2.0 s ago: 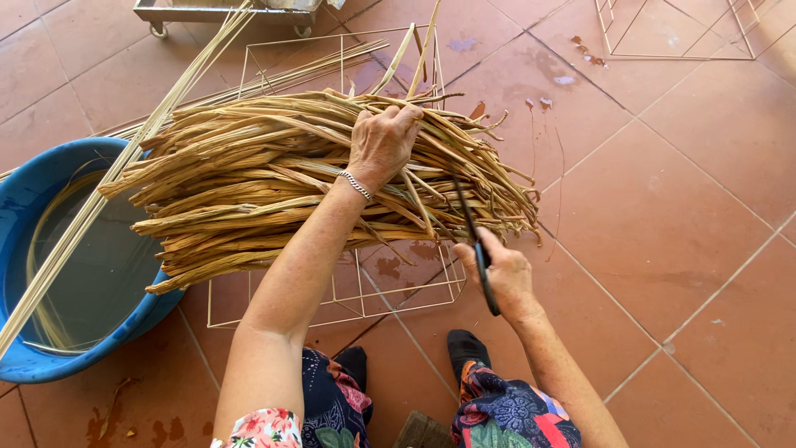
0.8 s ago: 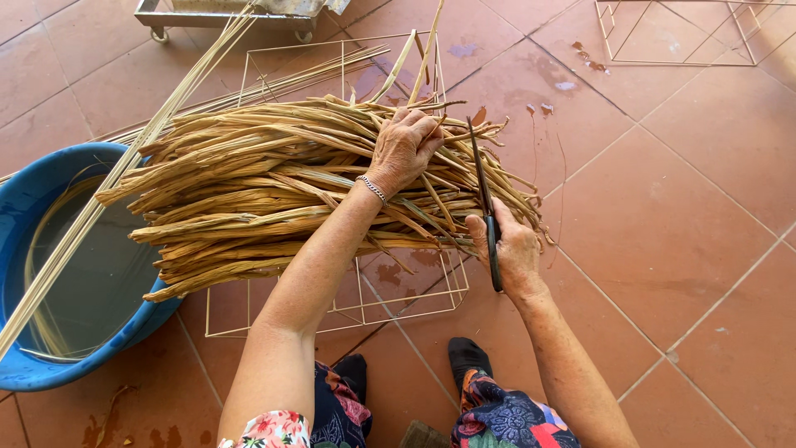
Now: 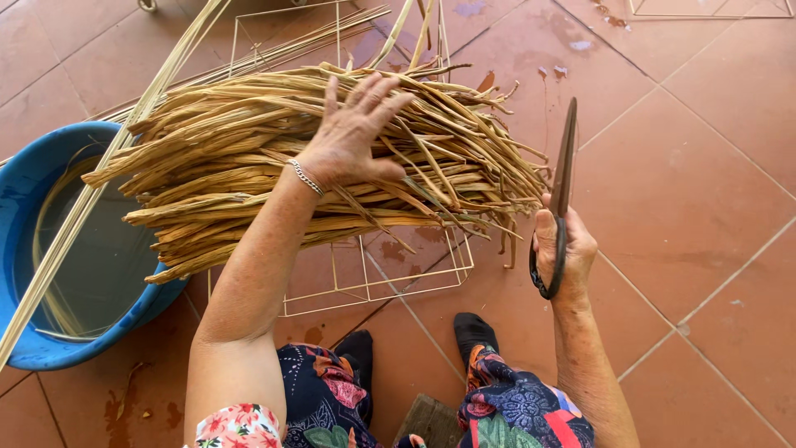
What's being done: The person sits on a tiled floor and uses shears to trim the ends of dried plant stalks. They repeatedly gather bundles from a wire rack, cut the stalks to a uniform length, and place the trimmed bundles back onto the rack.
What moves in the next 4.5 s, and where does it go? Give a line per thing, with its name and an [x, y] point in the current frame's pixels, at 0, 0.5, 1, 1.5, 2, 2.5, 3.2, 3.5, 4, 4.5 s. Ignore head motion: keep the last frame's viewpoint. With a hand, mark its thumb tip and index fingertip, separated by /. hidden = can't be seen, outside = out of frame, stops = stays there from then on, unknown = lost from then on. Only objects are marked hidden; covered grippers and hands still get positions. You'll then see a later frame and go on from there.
black metal shears: [558, 209] [543, 241] [563, 215] [482, 256] [473, 262] [502, 239] [498, 207] [480, 195] [464, 215] [446, 199]
handful of long dried stalks: [336, 90] [336, 90] [342, 103] [343, 108] [340, 49] [309, 81] stops
left hand: [403, 174]/[410, 91] [393, 150]/[409, 107] [397, 166]/[410, 105] [385, 127]/[392, 98] [369, 59]/[352, 29] [414, 144]/[401, 144] [416, 181]/[414, 174] [378, 131]/[377, 133] [364, 132]/[362, 133] [368, 137]/[367, 136]
right hand: [538, 213]/[543, 198] [531, 243]/[534, 237] [557, 210]/[540, 212] [470, 283]/[487, 238] [464, 289]/[479, 248] [488, 258]/[503, 222] [487, 213]/[483, 207] [460, 213]/[482, 197] [449, 229]/[458, 199] [435, 208]/[439, 194]

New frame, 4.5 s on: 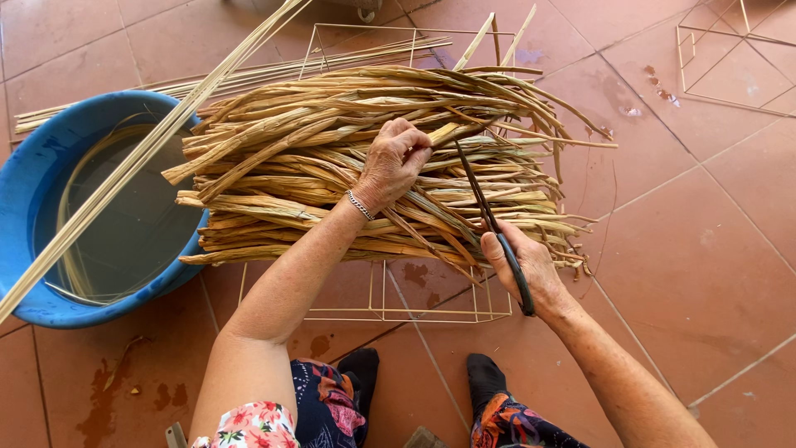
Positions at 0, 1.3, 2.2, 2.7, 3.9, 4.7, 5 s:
black metal shears: [494, 228] [507, 234] [487, 216] [525, 225] [526, 268] [501, 247] [500, 251]
left hand: [429, 151]/[428, 149] [433, 144]/[428, 149] [439, 153]/[434, 153] [430, 146]/[425, 146] [426, 167]/[428, 165] [445, 177]/[443, 174] [445, 178]/[443, 176]
right hand: [484, 234]/[485, 221] [492, 242]/[499, 224] [467, 229]/[480, 209] [512, 231]/[516, 214] [508, 281]/[524, 259] [486, 257]/[496, 233] [492, 259]/[492, 245]

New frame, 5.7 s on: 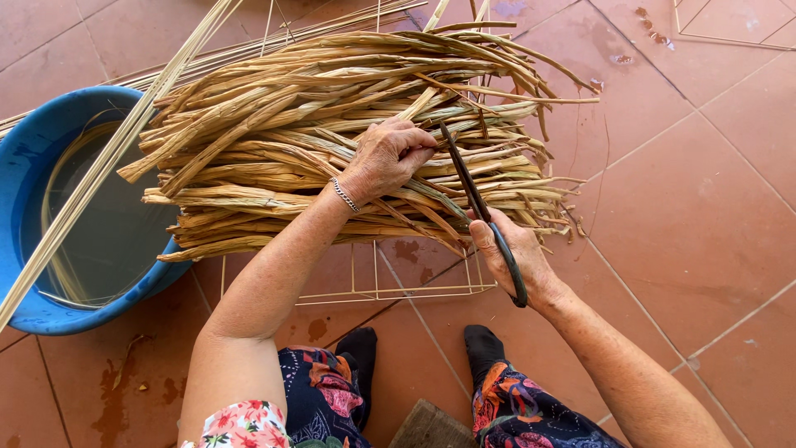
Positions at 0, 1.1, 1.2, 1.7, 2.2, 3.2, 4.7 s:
black metal shears: [485, 218] [542, 223] [535, 222] [526, 206] [625, 229] [577, 278] [574, 255]
small bunch of dried stalks: hidden hidden hidden [472, 146] [483, 170] [475, 133] [481, 123]
left hand: [430, 153]/[432, 147] [454, 134]/[452, 130] [456, 137]/[454, 133] [462, 152]/[461, 145] [462, 203]/[464, 154] [453, 167]/[457, 144] [452, 154]/[456, 136]
right hand: [474, 224]/[472, 215] [535, 229]/[528, 216] [526, 232]/[524, 213] [511, 216]/[517, 196] [617, 237]/[601, 229] [582, 293]/[564, 257] [598, 269]/[558, 240]

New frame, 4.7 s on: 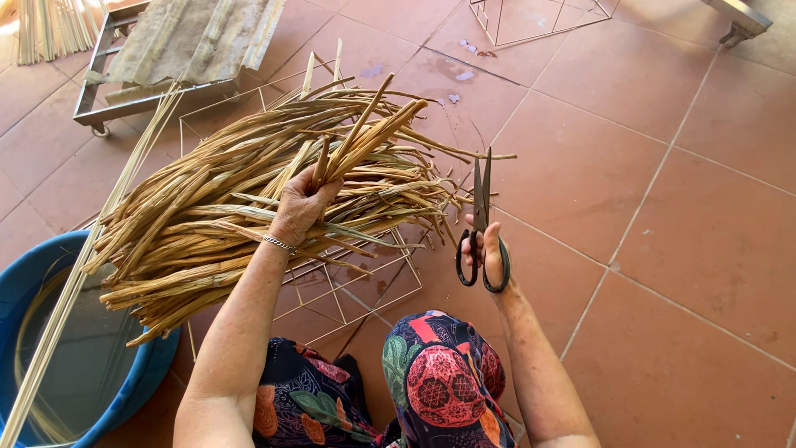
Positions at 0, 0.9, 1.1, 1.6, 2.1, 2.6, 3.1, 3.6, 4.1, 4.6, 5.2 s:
black metal shears: [481, 224] [457, 241] [454, 223] [446, 236] [442, 217] [469, 211] [491, 204] [521, 241] [465, 283] [431, 265] [467, 254]
small bunch of dried stalks: [352, 152] [342, 149] [340, 150] [329, 152] [326, 155] [345, 157] [354, 160] [361, 179] [360, 175] [360, 175] hidden
left hand: [340, 183]/[340, 169] [337, 177]/[337, 174] [335, 176]/[336, 174] [328, 175]/[331, 173] [328, 177]/[331, 174] [337, 180]/[339, 170] [342, 184]/[344, 178] [357, 203]/[331, 145] [371, 218]/[366, 215] [366, 211]/[362, 211] [349, 231]/[347, 224]
right hand: [498, 226]/[468, 218] [476, 237]/[440, 243] [476, 211]/[435, 223] [472, 229]/[427, 242] [466, 207]/[423, 222] [485, 207]/[452, 218] [507, 207]/[470, 201] [523, 248]/[506, 236] [458, 305]/[464, 268] [422, 278]/[427, 247] [454, 272]/[459, 245]

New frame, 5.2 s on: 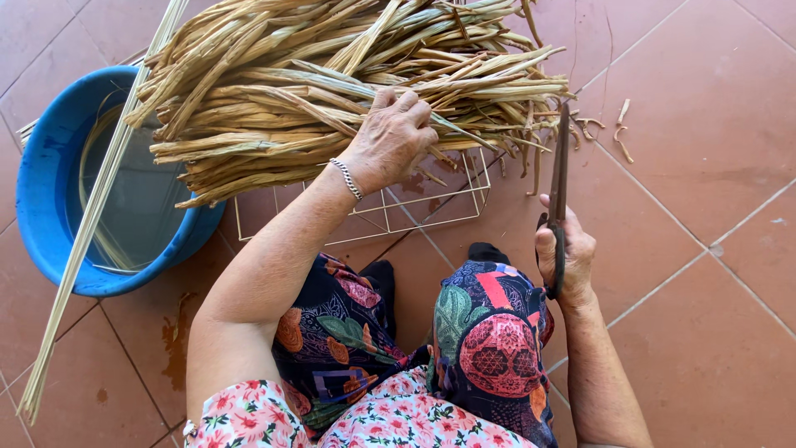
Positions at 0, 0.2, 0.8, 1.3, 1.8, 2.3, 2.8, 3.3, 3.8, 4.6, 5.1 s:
black metal shears: [557, 212] [533, 223] [500, 190] [537, 202] [497, 195] [577, 204] [598, 269] [592, 251] [599, 264] [602, 267] [595, 265]
thick bundle of dried stalks: hidden hidden hidden hidden hidden hidden hidden hidden [349, 110] [361, 91] [376, 134]
left hand: [426, 152]/[426, 144] [432, 136]/[428, 133] [439, 124]/[431, 120] [410, 155]/[409, 152] [426, 138]/[417, 134] [414, 149]/[413, 72] [372, 146]/[354, 66] [239, 72]/[248, 45] [237, 49]/outside [330, 107]/[328, 87] [375, 198]/[366, 87]
right hand: [537, 229]/[547, 197] [512, 240]/[534, 195] [482, 200]/[496, 170] [519, 223]/[529, 182] [481, 214]/[495, 175] [570, 213]/[561, 194] [571, 272]/[599, 267] [579, 274]/[601, 265] [585, 284]/[609, 274] [582, 275]/[607, 263] [580, 275]/[598, 256]

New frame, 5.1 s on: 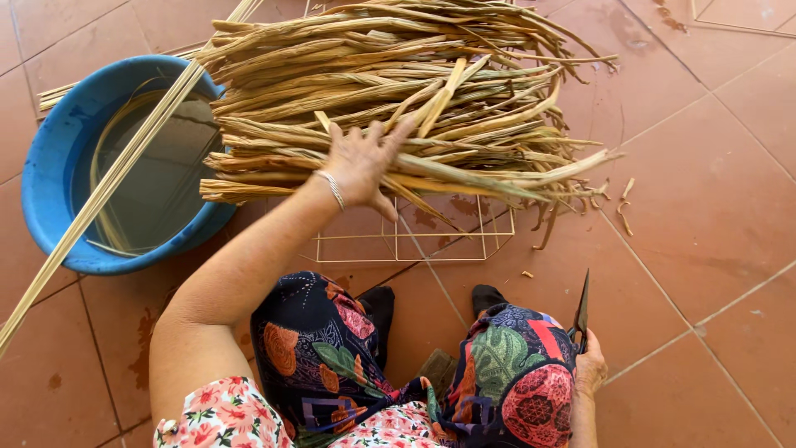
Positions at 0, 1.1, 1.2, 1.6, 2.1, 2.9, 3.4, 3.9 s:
black metal shears: [581, 324] hidden hidden hidden hidden [605, 378] stops
thick bundle of dried stalks: [404, 162] [391, 148] [393, 146] [433, 70] [490, 72] [620, 123] [749, 302] outside
left hand: [394, 223]/[408, 117] [414, 136]/[409, 139] [410, 144]/[406, 141] [449, 268]/[437, 211] [330, 3]/outside [673, 97]/[656, 81] [684, 241]/[694, 241] [730, 358]/[765, 265]
right hand: [568, 331]/[587, 316] [417, 206]/[429, 97] [407, 179]/[408, 98] [420, 57]/[424, 49] [520, 101]/[519, 65] [618, 319]/[612, 267] outside outside

